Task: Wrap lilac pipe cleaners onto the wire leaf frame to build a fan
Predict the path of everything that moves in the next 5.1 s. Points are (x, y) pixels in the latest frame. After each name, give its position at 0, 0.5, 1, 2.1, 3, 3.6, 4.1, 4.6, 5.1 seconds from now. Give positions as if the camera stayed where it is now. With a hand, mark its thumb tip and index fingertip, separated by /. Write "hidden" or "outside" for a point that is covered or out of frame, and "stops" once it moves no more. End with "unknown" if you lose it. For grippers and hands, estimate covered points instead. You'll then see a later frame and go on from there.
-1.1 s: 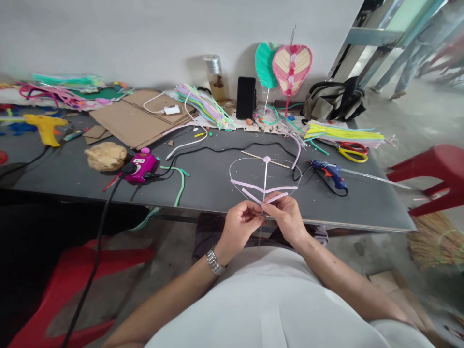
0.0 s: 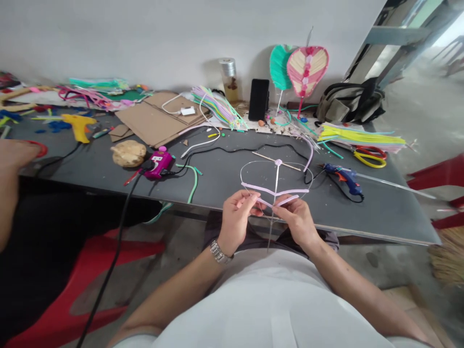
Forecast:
wire leaf frame with lilac ribs: (276, 186) (277, 185) (278, 184) (277, 185) (274, 186) (270, 183) stops
left hand: (261, 194)/(260, 198) (259, 195)/(256, 198) (258, 194)/(254, 198) (258, 195)/(255, 198) (277, 205)/(272, 213) (272, 203)/(268, 214) stops
right hand: (271, 207)/(275, 209) (272, 207)/(277, 208) (272, 206)/(276, 208) (274, 206)/(276, 209) (270, 210)/(273, 210) (279, 208)/(283, 204) (292, 200)/(294, 208) stops

